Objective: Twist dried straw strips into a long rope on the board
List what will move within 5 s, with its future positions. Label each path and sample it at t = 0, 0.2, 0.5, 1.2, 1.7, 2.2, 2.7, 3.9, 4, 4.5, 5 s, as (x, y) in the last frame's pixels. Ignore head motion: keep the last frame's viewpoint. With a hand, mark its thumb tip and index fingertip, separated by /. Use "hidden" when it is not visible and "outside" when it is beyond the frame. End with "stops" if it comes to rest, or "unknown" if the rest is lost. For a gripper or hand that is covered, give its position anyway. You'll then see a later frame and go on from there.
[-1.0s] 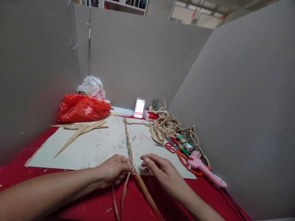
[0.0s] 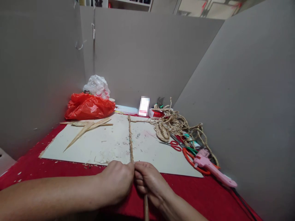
left hand: (128, 181)/(131, 176) (133, 215)/(131, 220) (132, 159)/(134, 162) (135, 165)/(136, 171) (138, 166)/(138, 172) (138, 163)/(134, 167) (132, 166)/(131, 174) (134, 166)/(136, 175) (133, 167)/(136, 176) (139, 167)/(136, 175) (140, 169)/(135, 173)
right hand: (131, 164)/(139, 173) (132, 167)/(132, 170) (134, 163)/(134, 167) (137, 166)/(135, 174) (137, 174)/(134, 183) (144, 157)/(140, 158) (131, 163)/(137, 173) (135, 166)/(137, 176) (134, 168)/(136, 178) (142, 169)/(145, 184) (138, 201)/(138, 209)

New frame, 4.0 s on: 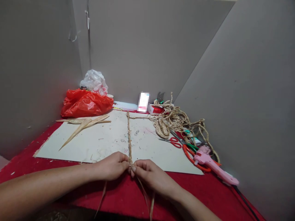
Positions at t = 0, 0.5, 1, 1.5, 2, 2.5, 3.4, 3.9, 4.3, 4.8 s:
left hand: (130, 166)/(132, 175) (136, 166)/(132, 174) (137, 168)/(131, 172) (135, 169)/(132, 179) (122, 180)/(123, 176) (126, 162)/(130, 163) (134, 169)/(132, 179) (135, 167)/(131, 174) (128, 170)/(127, 180) (123, 210)/(124, 208)
right hand: (130, 167)/(132, 177) (139, 168)/(141, 183) (134, 201)/(134, 208) (127, 162)/(135, 178) (126, 164)/(135, 177) (130, 166)/(132, 174) (133, 174)/(131, 188) (137, 162)/(134, 168) (128, 165)/(135, 179) (127, 169)/(128, 179)

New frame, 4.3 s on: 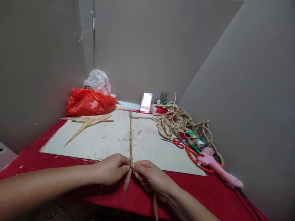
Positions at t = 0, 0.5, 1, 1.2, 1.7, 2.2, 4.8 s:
long braided straw rope: (131, 145) (131, 147) (132, 146) (132, 146) (134, 146) (132, 145) (129, 129)
left hand: (131, 168)/(130, 177) (126, 206)/(126, 204) (132, 168)/(133, 177) (131, 167)/(133, 177) (140, 167)/(135, 177) (142, 168)/(135, 177) unknown
right hand: (131, 162)/(138, 176) (131, 167)/(132, 176) (132, 166)/(133, 176) (133, 169)/(135, 181) (137, 177)/(133, 186) (139, 164)/(136, 170) (133, 111)/(135, 114)

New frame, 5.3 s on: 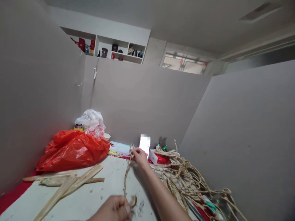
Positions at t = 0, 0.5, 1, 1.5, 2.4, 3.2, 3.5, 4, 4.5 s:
long braided straw rope: (126, 177) (131, 177) (128, 180) (130, 183) (178, 139) (188, 138) (177, 183) (174, 183) (185, 167)
left hand: (133, 197)/(126, 208) (131, 162)/(128, 169) (131, 163)/(129, 169) (136, 163)/(132, 167) (118, 155)/(117, 159) (125, 163)/(124, 168) (125, 164)/(123, 169) stops
right hand: (131, 150)/(133, 153) (136, 178)/(135, 178) (134, 187)/(132, 177) (137, 183)/(134, 184) (240, 132)/(237, 137) unknown

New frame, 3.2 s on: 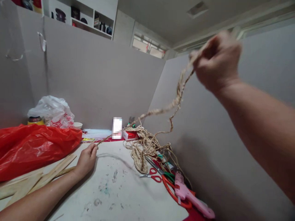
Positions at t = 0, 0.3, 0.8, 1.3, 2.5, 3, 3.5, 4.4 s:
long braided straw rope: (147, 114) (141, 150) (139, 151) (145, 137) (144, 115) (145, 148) (145, 141) (110, 150)
left hand: (98, 148)/(98, 152) (98, 149)/(97, 154) (98, 149)/(97, 154) (98, 150)/(97, 154) (99, 150)/(99, 155) (100, 151)/(99, 156) (101, 153)/(100, 158) (109, 153)/(107, 159)

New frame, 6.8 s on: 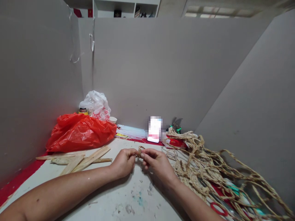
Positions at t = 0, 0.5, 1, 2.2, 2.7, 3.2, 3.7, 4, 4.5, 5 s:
long braided straw rope: (139, 152) (140, 154) (141, 158) (143, 157) (144, 157) (143, 160) (147, 156) (144, 154) (143, 158) (143, 157)
left hand: (135, 157)/(144, 161) (135, 159)/(146, 163) (136, 160)/(143, 155) (136, 160)/(145, 154) (141, 159)/(143, 158) (140, 160)/(145, 158) (139, 159)/(147, 153) (141, 158)/(143, 153) (139, 162)/(143, 154) (140, 164)/(145, 155)
right hand: (139, 154)/(140, 154) (141, 156)/(143, 156) (142, 160)/(144, 161) (146, 157)/(147, 158) (147, 153)/(147, 154) (144, 155)/(144, 153) (149, 148)/(154, 147) (146, 151)/(146, 147) (143, 155)/(144, 157) (144, 153)/(146, 156)

